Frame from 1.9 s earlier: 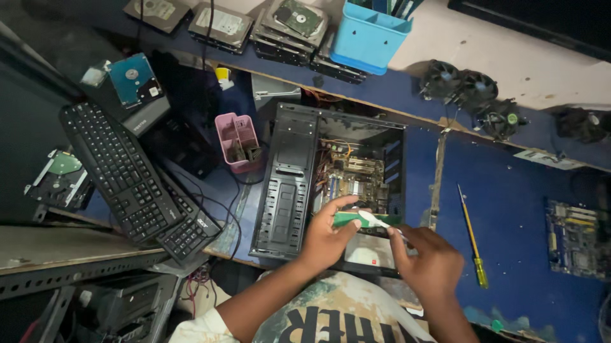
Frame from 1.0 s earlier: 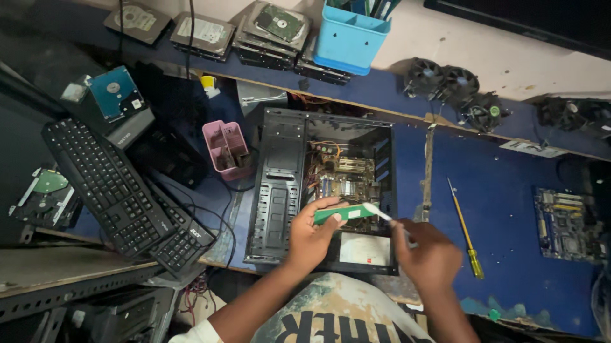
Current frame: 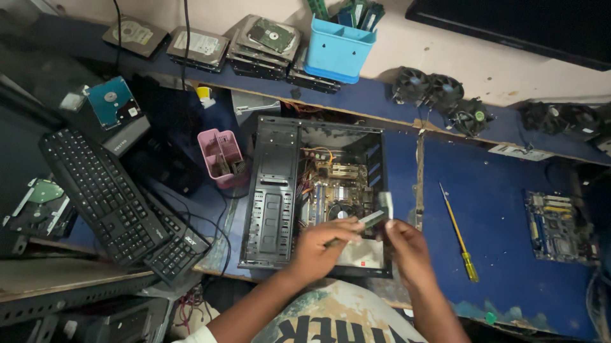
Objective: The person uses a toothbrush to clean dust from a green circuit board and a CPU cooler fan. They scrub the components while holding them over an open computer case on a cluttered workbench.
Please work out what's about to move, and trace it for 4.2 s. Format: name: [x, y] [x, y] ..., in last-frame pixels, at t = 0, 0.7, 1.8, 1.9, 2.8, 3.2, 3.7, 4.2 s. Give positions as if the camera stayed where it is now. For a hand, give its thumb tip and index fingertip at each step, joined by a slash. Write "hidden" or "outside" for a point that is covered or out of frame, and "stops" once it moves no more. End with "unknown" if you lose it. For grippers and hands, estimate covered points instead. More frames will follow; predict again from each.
green RAM circuit board: [361, 226] [356, 230] [375, 245] [390, 251] outside outside outside outside
white and blue toothbrush: [390, 219] [399, 213] [421, 271] [429, 288] outside outside outside outside
left hand: [346, 239]/[358, 237] [340, 226]/[357, 208] [359, 246]/[377, 233] [374, 246]/[395, 236] outside outside [459, 336]/outside outside
right hand: [391, 225]/[382, 235] [379, 223]/[377, 230] [420, 275]/[423, 275] [428, 294]/[435, 292] outside outside outside outside

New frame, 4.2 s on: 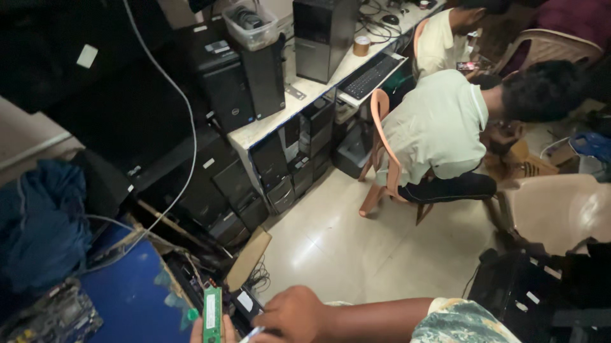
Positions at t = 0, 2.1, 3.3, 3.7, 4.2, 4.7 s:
green RAM circuit board: [212, 317] outside outside outside outside outside
white and blue toothbrush: [254, 333] [219, 305] outside outside outside outside
left hand: [203, 307]/[213, 294] outside outside outside outside outside
right hand: [257, 342]/[264, 328] [221, 312]/[225, 299] outside outside outside outside

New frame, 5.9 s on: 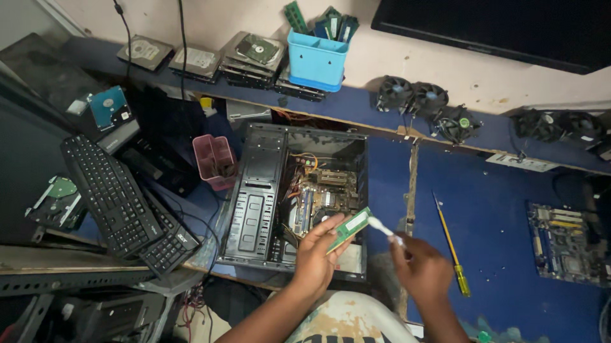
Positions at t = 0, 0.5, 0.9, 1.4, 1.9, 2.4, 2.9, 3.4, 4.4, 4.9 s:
green RAM circuit board: [348, 230] [349, 233] [347, 233] [351, 229] [344, 229] [343, 227] [346, 226] [313, 226] [246, 202] [194, 157]
white and blue toothbrush: [394, 237] [381, 248] [390, 239] [374, 253] [398, 233] [392, 235] [362, 254] [412, 227] [385, 269] [376, 256]
left hand: [334, 232]/[343, 217] [334, 234]/[343, 221] [334, 235]/[342, 222] [331, 231]/[341, 219] [327, 230]/[337, 218] [327, 229]/[336, 216] [328, 229]/[337, 211] [296, 231]/[301, 216] [237, 215]/[234, 208] [192, 163]/[189, 158]
right hand: [389, 242]/[393, 235] [383, 248]/[386, 240] [383, 244]/[387, 236] [377, 251]/[380, 243] [394, 240]/[399, 233] [388, 241]/[393, 233] [363, 256]/[367, 246] [409, 233]/[412, 231] [383, 239]/[387, 235] [354, 218]/[359, 211]

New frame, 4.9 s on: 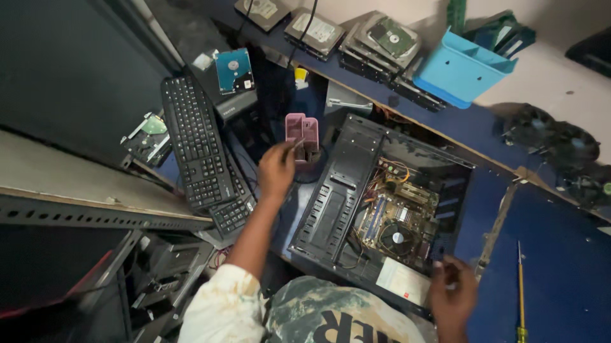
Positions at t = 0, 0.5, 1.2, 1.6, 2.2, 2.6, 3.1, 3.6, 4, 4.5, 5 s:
white and blue toothbrush: [445, 313] [446, 297] [446, 297] [446, 297] [446, 297] hidden hidden hidden hidden hidden hidden
black CPU cooler fan with blue label: [528, 129] [528, 129] [528, 129] [528, 129] [528, 129] [538, 131] [547, 121] [426, 238] [418, 253] [419, 249] [417, 255]
left hand: [291, 152]/[290, 146] [309, 146]/[311, 142] [361, 186]/[363, 175] [395, 261]/[403, 241] [402, 250]/[407, 232] [401, 256]/[402, 238] [400, 255]/[400, 236] [406, 231]/[425, 225] [404, 242]/[426, 238] [410, 245]/[426, 223] [401, 247]/[422, 230]
right hand: [438, 267]/[446, 261] [388, 254]/[394, 244] [392, 254]/[397, 246] [399, 254]/[405, 247] [513, 154]/[554, 142] [509, 133]/[572, 117] [518, 135]/[575, 108] [413, 259]/[468, 215] [422, 291]/[466, 256] [460, 315]/[458, 303] [424, 292]/[457, 258]

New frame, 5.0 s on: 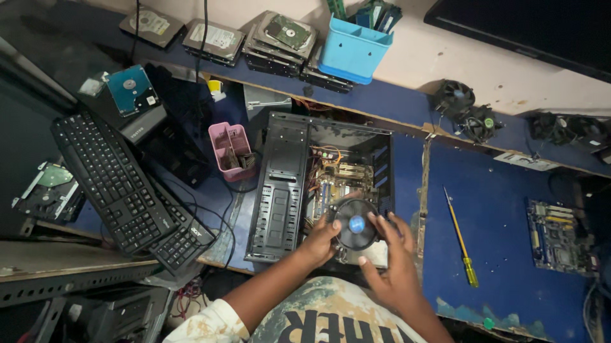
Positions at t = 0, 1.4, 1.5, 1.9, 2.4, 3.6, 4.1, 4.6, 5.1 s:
white and blue toothbrush: hidden hidden hidden [396, 251] [436, 238] [386, 241] [383, 239] [390, 240] [380, 238]
black CPU cooler fan with blue label: [356, 225] [395, 282] [392, 276] [357, 221] [354, 221] [362, 228] stops
left hand: [335, 224]/[353, 201] [361, 319]/[380, 214] [364, 314]/[378, 211] [323, 219]/[340, 200] [324, 210]/[343, 199] [353, 233]/[354, 203] [353, 234]/[344, 198] [347, 230]/[344, 203] [349, 234]/[349, 208]
right hand: [363, 257]/[380, 217] [432, 279]/[440, 262] [435, 270]/[441, 258] [397, 266]/[404, 263] [420, 255]/[426, 243] [392, 251]/[392, 238] [389, 250]/[391, 238] [394, 250]/[395, 238] [386, 255]/[390, 242]

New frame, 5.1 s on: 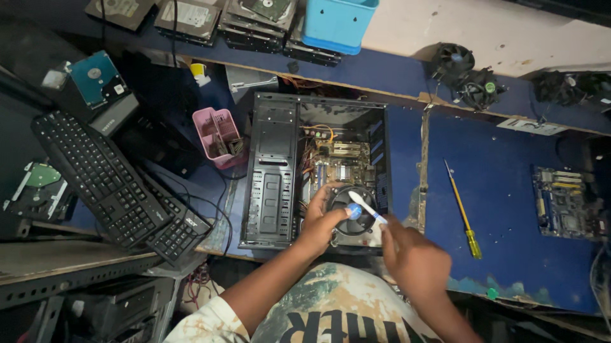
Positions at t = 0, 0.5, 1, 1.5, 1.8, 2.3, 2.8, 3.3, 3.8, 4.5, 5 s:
white and blue toothbrush: [377, 216] [381, 218] [378, 227] [385, 220] [373, 223] [396, 223] [405, 221] [406, 223] [408, 221] [392, 234] [397, 233]
black CPU cooler fan with blue label: [352, 211] [353, 213] [355, 214] [358, 216] [357, 215] [357, 210] [362, 210] [358, 203] stops
left hand: [346, 213]/[345, 187] [346, 214]/[345, 187] [350, 215]/[347, 188] [355, 218]/[351, 192] [355, 218]/[352, 192] [350, 213]/[347, 187] [355, 213]/[351, 188] [352, 206]/[344, 181] stops
right hand: [384, 232]/[387, 219] [388, 234]/[390, 223] [388, 241]/[388, 225] [391, 236]/[393, 223] [390, 238]/[390, 224] [403, 238]/[405, 223] [414, 240]/[415, 224] [416, 236]/[417, 225] [412, 235]/[413, 224] [402, 242]/[403, 229] [404, 244]/[408, 232]

